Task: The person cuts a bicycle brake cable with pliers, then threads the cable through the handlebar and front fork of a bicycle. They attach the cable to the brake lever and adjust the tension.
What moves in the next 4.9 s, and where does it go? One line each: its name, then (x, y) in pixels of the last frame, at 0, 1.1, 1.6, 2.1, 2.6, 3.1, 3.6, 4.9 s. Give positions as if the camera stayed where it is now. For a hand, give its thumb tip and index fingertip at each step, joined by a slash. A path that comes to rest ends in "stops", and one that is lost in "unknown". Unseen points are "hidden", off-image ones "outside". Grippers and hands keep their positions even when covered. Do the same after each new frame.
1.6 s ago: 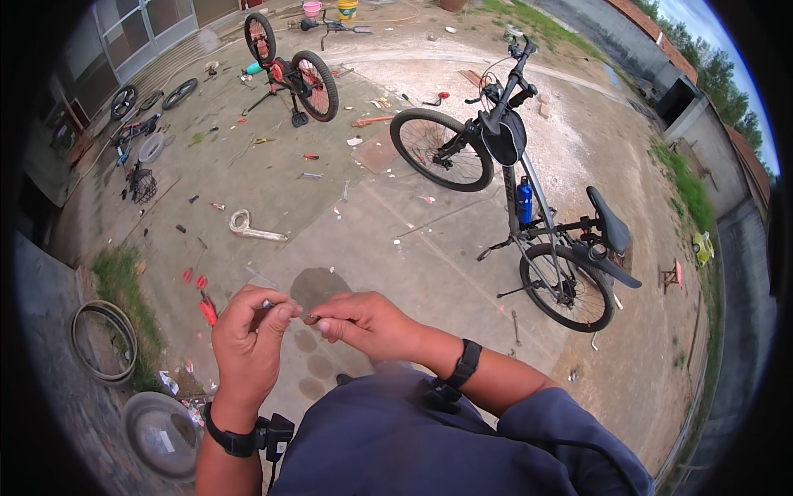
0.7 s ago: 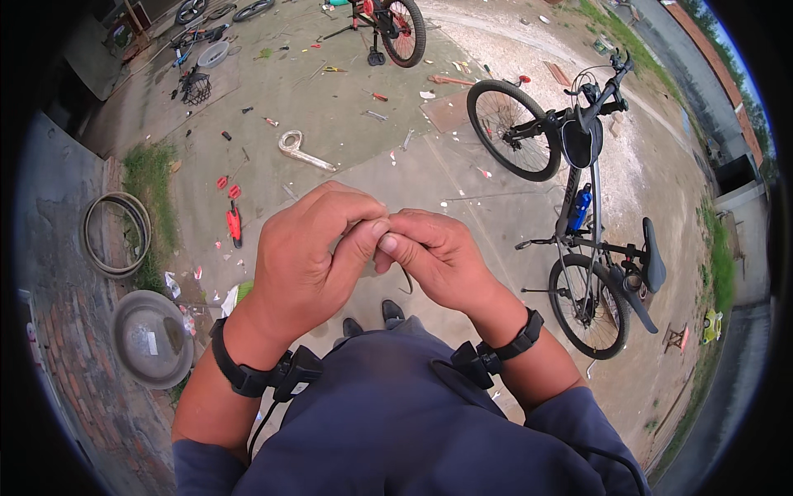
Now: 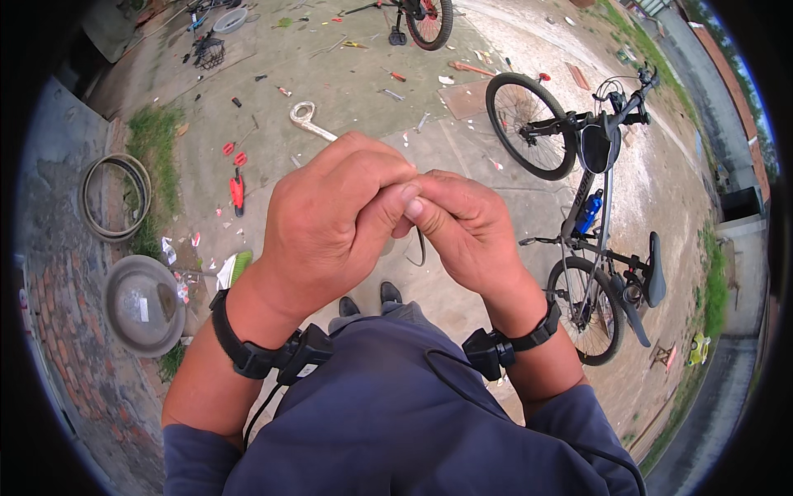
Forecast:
black brake cable: (420, 243) (464, 106) (508, 57) (552, 59) (575, 81) (558, 129) (561, 140) (546, 89)
left hand: (406, 183)/(409, 177) (465, 90)/(468, 93) (522, 19)/(523, 25) (568, 29)/(569, 35) (591, 61)/(591, 65) (589, 80)/(588, 84) (593, 79)/(591, 83) (557, 84)/(556, 92)
right hand: (405, 204)/(386, 196) (460, 117)/(451, 115) (494, 91)/(489, 90) (534, 85)/(532, 86) (556, 97)/(555, 97) (551, 126)/(549, 129) (554, 137)/(554, 141) (542, 103)/(544, 105)

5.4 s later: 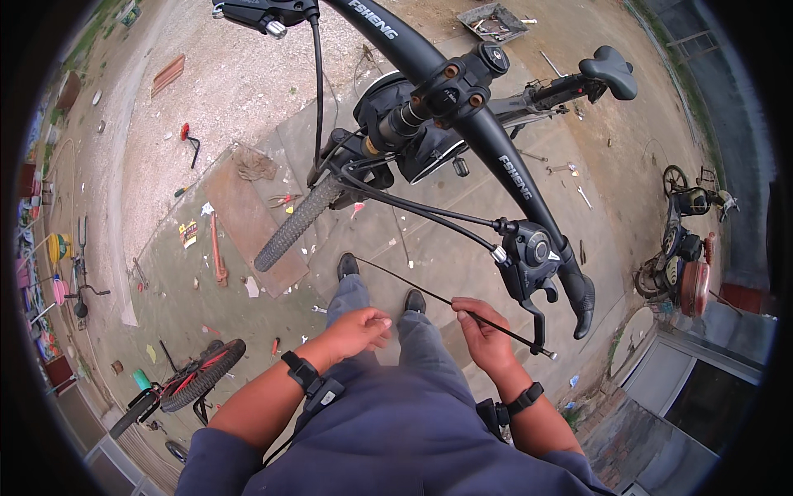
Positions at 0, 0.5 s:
black brake cable: (471, 314) (458, 346)
left hand: (388, 322)/(389, 320) (418, 357)/(418, 352)
right hand: (460, 316)/(454, 307) (451, 366)/(447, 362)

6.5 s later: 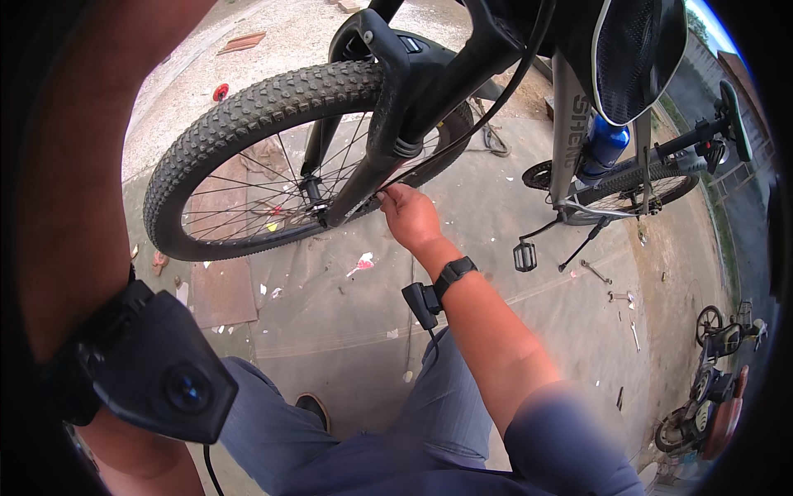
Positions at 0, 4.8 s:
black brake cable: (477, 126) (476, 96)
right hand: (382, 196)/(380, 190) (398, 157)/(395, 150)

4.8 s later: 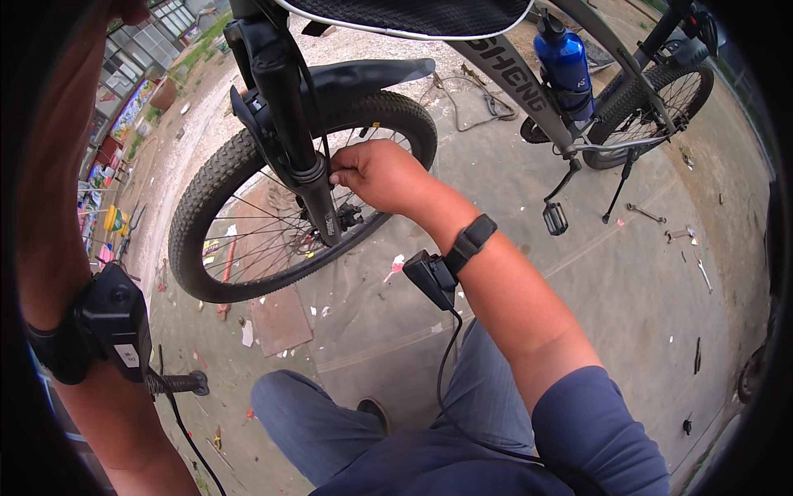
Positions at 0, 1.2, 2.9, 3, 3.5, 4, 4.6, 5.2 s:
black brake cable: (317, 112) (292, 123) (311, 120) (313, 121) (319, 122) (315, 126) (331, 114) (328, 114)
right hand: (335, 178)/(334, 172) (337, 209)/(337, 204) (352, 197)/(343, 190) (353, 197)/(344, 189) (349, 197)/(341, 192) (349, 198)/(339, 191) (362, 196)/(352, 189) (354, 198)/(346, 192)

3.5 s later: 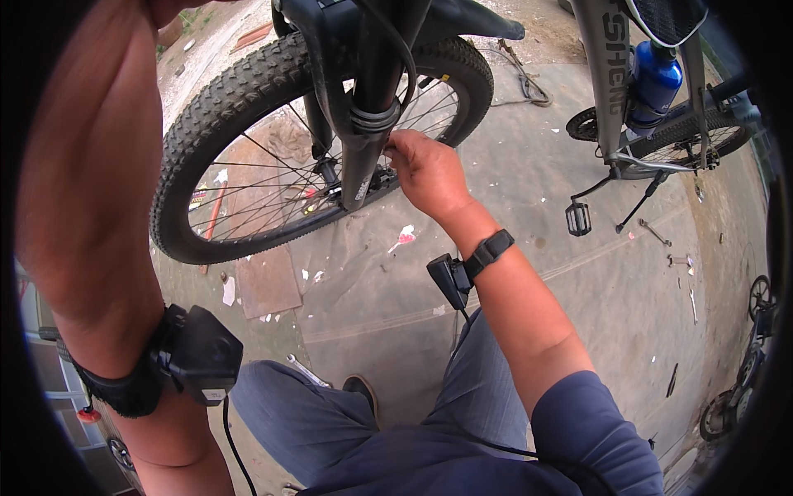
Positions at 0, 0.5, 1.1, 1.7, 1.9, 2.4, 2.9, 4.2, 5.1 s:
black brake cable: (404, 52) (397, 55) (422, 46) (419, 45) (416, 43) (417, 47) (429, 51) (411, 49) (418, 51)
left hand: outside (136, 8)/outside (151, 8)/outside (134, 30)/outside (151, 29)/outside (203, 58)/(238, 22) (138, 76)/(182, 31) (198, 71)/(225, 27) outside
right hand: (391, 154)/(383, 146) (390, 155)/(380, 145) (405, 155)/(396, 145) (397, 155)/(388, 147) (398, 159)/(389, 150) (393, 167)/(386, 158) (392, 164)/(387, 156) (393, 178)/(390, 174) (388, 158)/(384, 148)

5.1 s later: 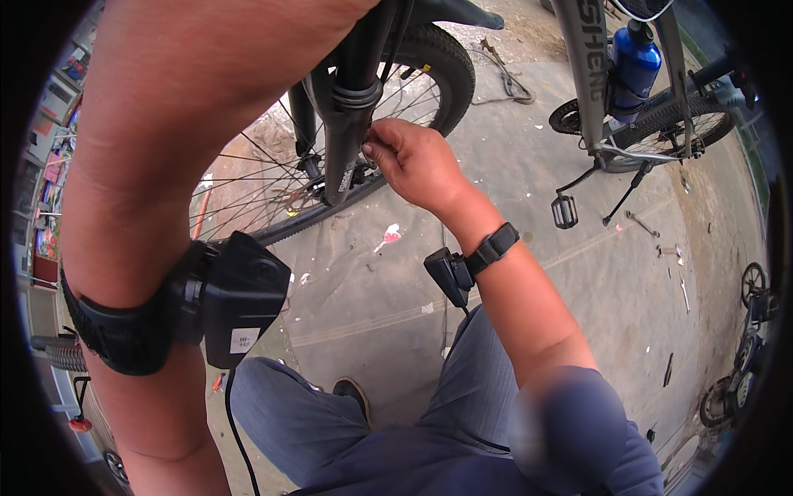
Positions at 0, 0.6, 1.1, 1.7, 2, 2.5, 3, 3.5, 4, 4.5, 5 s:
black brake cable: (399, 35) (394, 3) outside outside outside outside outside outside outside outside outside
right hand: (371, 150)/(367, 139) (375, 150)/(374, 141) (373, 152)/(372, 142) (363, 153)/(369, 147) (369, 149)/(370, 139) (366, 148)/(366, 136) (364, 160)/(368, 158) (369, 163)/(373, 161) (376, 163)/(382, 163) (380, 166)/(378, 159) (378, 168)/(374, 155)

